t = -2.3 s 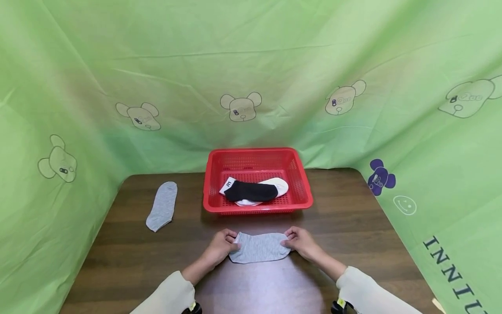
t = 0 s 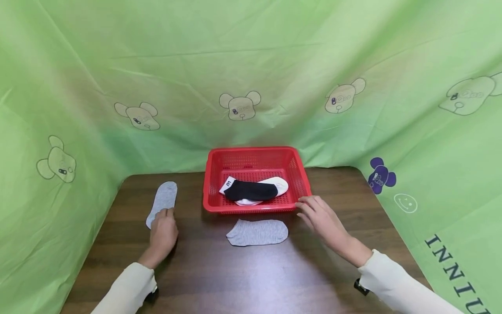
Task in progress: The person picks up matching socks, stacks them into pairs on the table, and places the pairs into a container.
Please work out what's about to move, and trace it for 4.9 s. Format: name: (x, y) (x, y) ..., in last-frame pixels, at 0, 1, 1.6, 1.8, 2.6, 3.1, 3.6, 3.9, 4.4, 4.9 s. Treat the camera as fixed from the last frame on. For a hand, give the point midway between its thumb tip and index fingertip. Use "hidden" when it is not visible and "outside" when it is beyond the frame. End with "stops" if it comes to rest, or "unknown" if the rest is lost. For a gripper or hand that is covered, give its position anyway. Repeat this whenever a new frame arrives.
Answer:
gray ankle sock: (162, 203) (167, 213) (190, 235) (194, 241) (203, 249) (203, 249) (202, 251) (204, 248) (228, 246) (255, 258)
left hand: (176, 218) (179, 233) (212, 257) (220, 258) (189, 227) (189, 230) (187, 234) (189, 235) (209, 241) (234, 259)
right hand: (302, 212) (304, 208) (304, 208) (303, 208) (228, 256) (219, 257) (219, 259) (223, 254) (250, 242) (278, 251)

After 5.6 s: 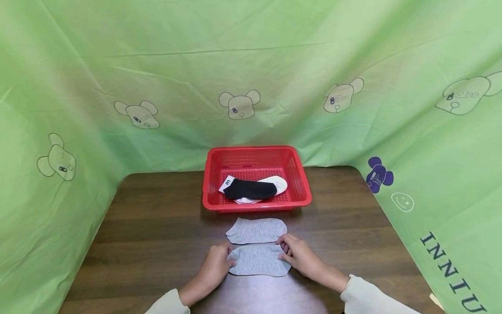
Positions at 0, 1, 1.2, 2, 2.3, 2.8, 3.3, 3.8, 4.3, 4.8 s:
left hand: (237, 263) (242, 263) (241, 268) (242, 268) (242, 266) (240, 266) (259, 258) (259, 254) (262, 256) (243, 243)
right hand: (283, 253) (287, 269) (288, 269) (286, 255) (284, 256) (287, 263) (274, 253) (260, 252) (265, 259) (283, 261)

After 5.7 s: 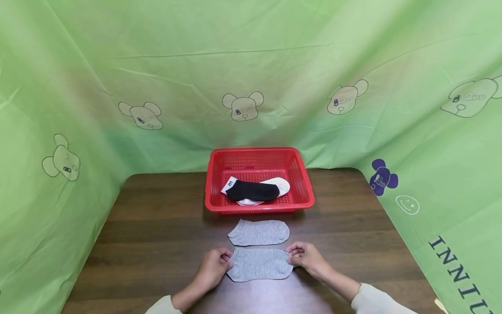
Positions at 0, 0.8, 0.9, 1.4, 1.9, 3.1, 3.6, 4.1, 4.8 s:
gray ankle sock: (260, 264) (260, 249) (260, 243) (259, 232) (260, 232) (261, 240) (259, 205) (256, 189) (256, 193)
left hand: (238, 265) (236, 245) (236, 241) (238, 230) (239, 230) (241, 239) (236, 203) (236, 186) (236, 187)
right hand: (293, 261) (291, 244) (291, 239) (292, 227) (292, 227) (289, 235) (289, 202) (285, 186) (282, 187)

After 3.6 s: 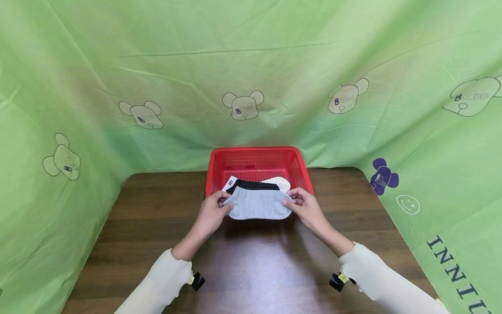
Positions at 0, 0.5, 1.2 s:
gray ankle sock: (259, 204) (257, 188) (256, 192)
left hand: (236, 203) (236, 186) (236, 186)
right hand: (290, 201) (286, 185) (283, 186)

